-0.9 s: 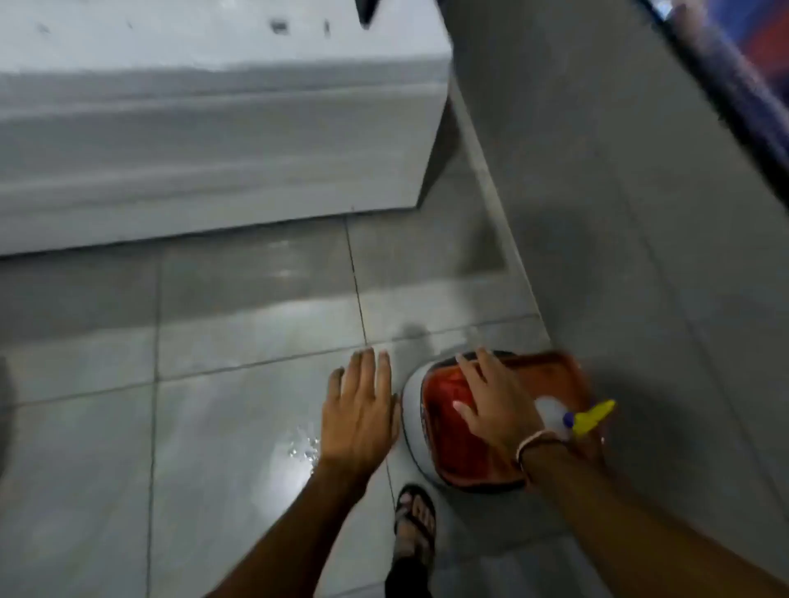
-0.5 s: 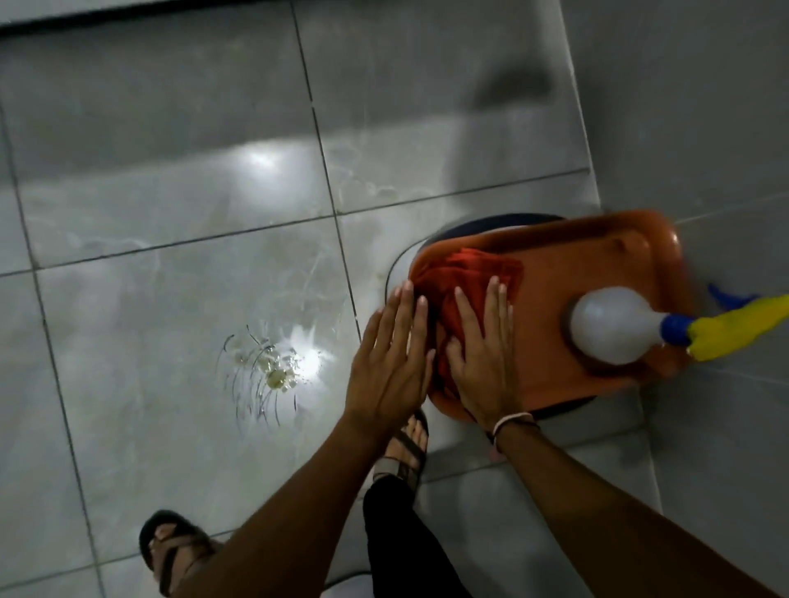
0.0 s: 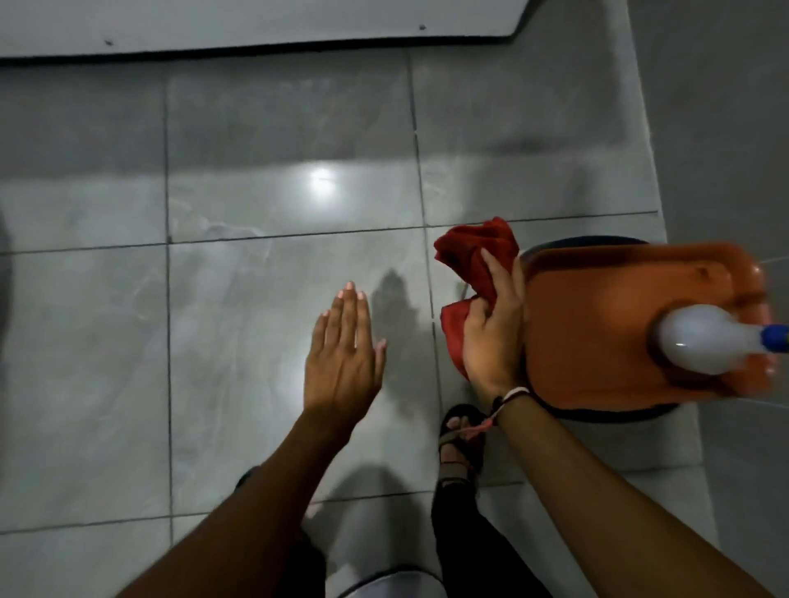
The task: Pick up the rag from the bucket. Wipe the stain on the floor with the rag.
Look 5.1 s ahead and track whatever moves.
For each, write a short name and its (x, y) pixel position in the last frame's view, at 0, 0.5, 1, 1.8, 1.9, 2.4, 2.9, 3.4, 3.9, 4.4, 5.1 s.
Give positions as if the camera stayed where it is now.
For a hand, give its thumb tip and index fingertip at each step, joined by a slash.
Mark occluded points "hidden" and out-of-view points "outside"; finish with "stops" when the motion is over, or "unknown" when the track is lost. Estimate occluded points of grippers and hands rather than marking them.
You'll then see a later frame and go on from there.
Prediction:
red rag: (475, 277) (380, 325) (321, 306) (313, 420) (316, 417) (325, 420) (319, 356) (291, 268) (333, 374) (340, 395) (355, 372)
left hand: (379, 338)/(354, 298) (264, 378)/(246, 355) (258, 379)/(246, 354) (255, 380)/(244, 354) (255, 380)/(245, 355) (255, 378)/(244, 353) (246, 385)/(226, 362) stops
right hand: (487, 303)/(486, 252) (372, 332)/(381, 304) (309, 312)/(304, 290) (325, 450)/(303, 434) (339, 436)/(317, 429) (345, 456)/(318, 440) (324, 387)/(308, 361) (275, 272)/(272, 248) (352, 393)/(330, 384) (351, 420)/(333, 401) (360, 403)/(347, 377)

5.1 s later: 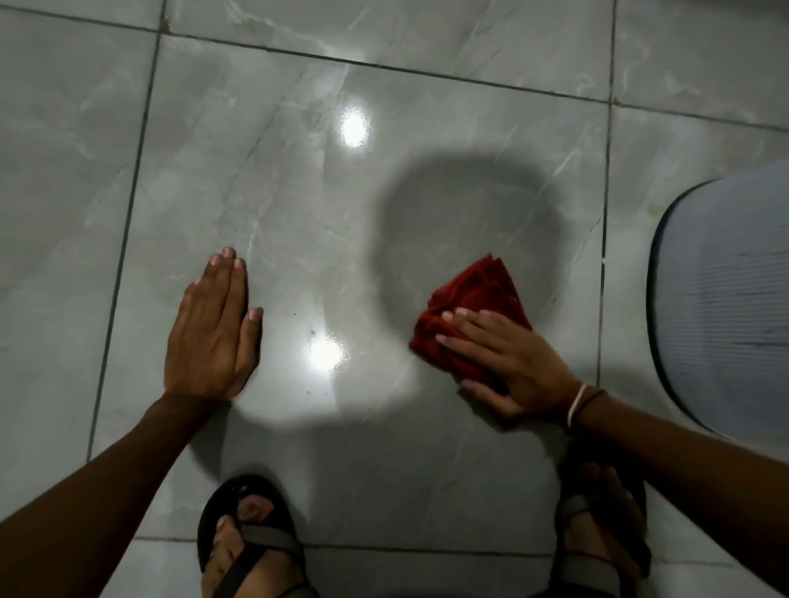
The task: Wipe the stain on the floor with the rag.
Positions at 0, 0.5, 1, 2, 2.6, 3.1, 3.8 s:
red rag: (472, 318) (360, 412) (333, 310) (539, 167) (495, 187) (408, 272) (407, 202)
right hand: (458, 379)/(441, 329) (386, 445)/(351, 430) (348, 364)/(312, 344) (503, 188)/(507, 148) (480, 216)/(464, 182) (430, 307)/(394, 289) (391, 248)/(375, 205)

